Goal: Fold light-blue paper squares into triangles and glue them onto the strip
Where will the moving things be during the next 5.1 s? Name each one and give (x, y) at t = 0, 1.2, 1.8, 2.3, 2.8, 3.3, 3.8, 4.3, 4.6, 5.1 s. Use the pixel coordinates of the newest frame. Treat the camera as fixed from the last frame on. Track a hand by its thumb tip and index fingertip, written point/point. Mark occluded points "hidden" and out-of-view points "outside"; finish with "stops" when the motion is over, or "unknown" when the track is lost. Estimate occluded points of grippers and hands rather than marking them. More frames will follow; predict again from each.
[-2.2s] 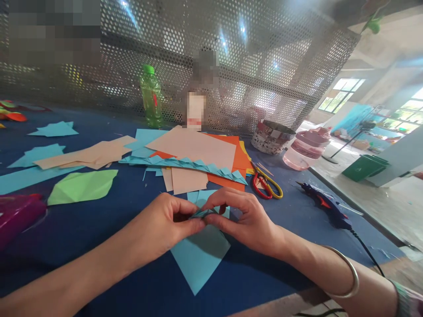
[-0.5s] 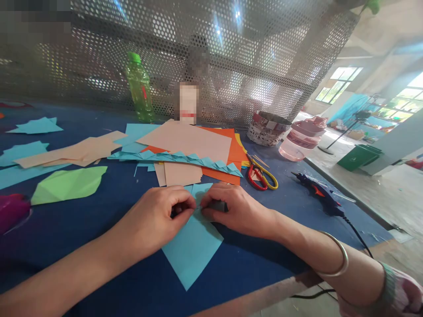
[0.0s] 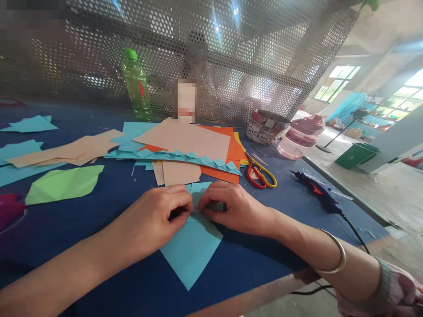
folded light-blue paper triangle: (196, 212) (198, 215) (202, 210) (202, 213) (202, 214) (204, 211) (198, 206) (197, 204) (195, 201) (195, 198)
left hand: (184, 209)/(186, 220) (173, 230)/(185, 235) (178, 229)/(189, 235) (176, 240)/(186, 244) (181, 220)/(191, 235) (178, 219)/(194, 232) (175, 217)/(193, 231) (197, 205)/(192, 204) (190, 202)/(177, 216) (191, 201)/(183, 215)
right hand: (208, 211)/(201, 214) (214, 215)/(208, 224) (208, 214)/(218, 221) (208, 214)/(217, 221) (220, 210)/(210, 224) (225, 210)/(219, 226) (202, 217)/(203, 204) (197, 212)/(205, 208) (198, 209)/(201, 205) (199, 207)/(204, 206)

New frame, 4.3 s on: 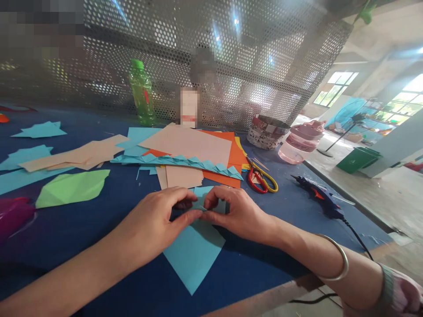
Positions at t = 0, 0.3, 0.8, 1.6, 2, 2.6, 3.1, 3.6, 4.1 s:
folded light-blue paper triangle: (200, 208) (198, 205) (198, 202) (200, 200) (198, 197) (245, 138) (243, 143) (210, 222) (212, 210)
strip of light-blue paper triangles: (178, 160) (178, 160) (178, 160) (178, 160) (178, 160) (174, 159) (155, 160) (138, 162) (141, 160)
left hand: (200, 209)/(195, 208) (194, 206)/(181, 220) (194, 205)/(186, 219) (191, 204)/(188, 214) (188, 207)/(179, 218) (222, 178)/(221, 171) (227, 173)/(224, 166) (209, 170)/(211, 172) (213, 178)/(216, 180)
right hand: (200, 216)/(208, 212) (201, 213)/(204, 209) (202, 211)/(207, 210) (207, 202)/(214, 206) (207, 205)/(214, 209) (254, 140)/(251, 146) (250, 145)/(249, 150) (227, 228)/(232, 223) (292, 181)/(286, 184)

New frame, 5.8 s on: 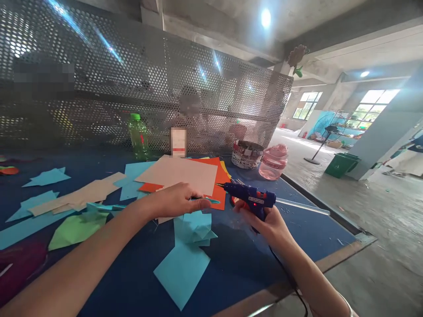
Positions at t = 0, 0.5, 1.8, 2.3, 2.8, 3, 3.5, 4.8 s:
dark blue hot glue gun: (251, 196) (250, 208) (241, 215) (243, 216) (248, 215) (260, 210) (293, 196) (290, 207)
right hand: (239, 209)/(235, 210) (241, 221)/(238, 222) (236, 225)/(239, 233) (239, 226)/(243, 234) (244, 225)/(251, 234) (254, 221)/(257, 222) (288, 200)/(289, 207) (199, 242)/(201, 227)

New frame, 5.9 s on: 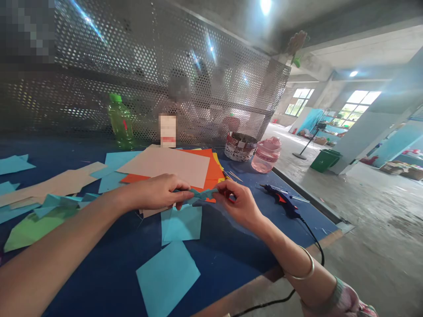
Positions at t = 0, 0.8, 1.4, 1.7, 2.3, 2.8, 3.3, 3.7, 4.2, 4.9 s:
folded light-blue paper triangle: (209, 194) (207, 195) (206, 196) (207, 199) (208, 202) (210, 203) (210, 204) (209, 204) (207, 202) (192, 179)
strip of light-blue paper triangles: (91, 198) (92, 198) (93, 197) (105, 191) (111, 192) (114, 197) (121, 197) (119, 195) (132, 189) (122, 181)
left hand: (197, 196)/(182, 208) (199, 197)/(184, 210) (199, 196)/(183, 210) (198, 197)/(184, 211) (200, 200)/(186, 211) (200, 206)/(197, 206) (201, 206)/(196, 211) (197, 206)/(196, 209) (196, 205)/(197, 205) (179, 176)/(185, 172)
right hand: (215, 194)/(215, 195) (212, 197)/(213, 198) (213, 198)/(211, 200) (214, 203)/(211, 196) (204, 206)/(206, 206) (207, 206)/(207, 207) (204, 209)/(206, 208) (207, 207)/(206, 207) (207, 206)/(206, 206) (199, 186)/(197, 180)

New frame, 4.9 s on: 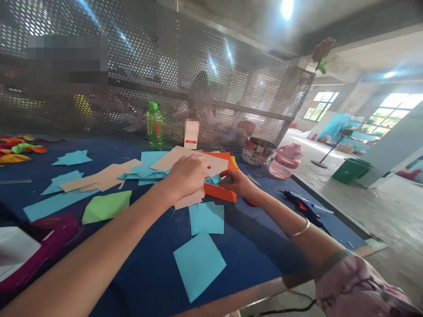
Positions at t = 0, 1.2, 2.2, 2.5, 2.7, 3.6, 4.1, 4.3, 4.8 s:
strip of light-blue paper triangles: (159, 175) (179, 174) stops
light-blue paper square: (210, 218) (214, 214) (201, 206) (201, 204) (199, 202) (200, 201) (204, 196) (203, 197) (206, 199)
left hand: (206, 174)/(210, 172) (184, 193)/(186, 200) (198, 203)/(195, 205) (199, 204)/(194, 205) (199, 202)/(192, 203) (202, 203)/(194, 203) (204, 201)/(201, 201) (202, 198)/(204, 196) (201, 193)/(208, 197)
right hand: (220, 185)/(219, 180) (221, 205)/(223, 208) (213, 199)/(212, 204) (220, 196)/(212, 191) (222, 197)/(214, 190) (216, 204)/(211, 203) (209, 206)/(213, 208) (209, 205)/(218, 209) (211, 202)/(221, 205)

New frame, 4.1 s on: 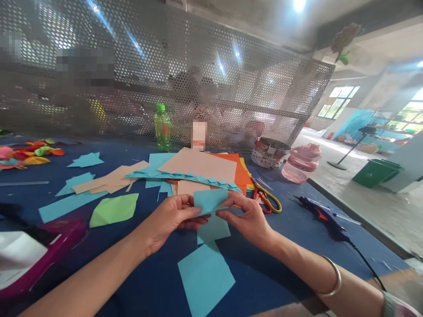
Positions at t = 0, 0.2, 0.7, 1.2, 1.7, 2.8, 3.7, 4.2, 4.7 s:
light-blue paper square: (210, 203) (209, 204) (212, 206) (211, 208) (209, 206) (201, 209) (211, 208) stops
left hand: (210, 208)/(208, 207) (208, 204)/(211, 201) (207, 199)/(215, 204) (214, 208)/(211, 205) (211, 206)/(211, 204) (211, 214)/(208, 197) (218, 215)/(214, 205) (218, 212)/(212, 208) (220, 215)/(211, 205)
right hand: (217, 213)/(220, 215) (217, 212)/(225, 216) (219, 208)/(229, 211) (217, 209)/(225, 200) (220, 202)/(222, 212) (232, 216)/(212, 210) (215, 214)/(229, 217) (214, 213)/(221, 197) (214, 212)/(223, 215)

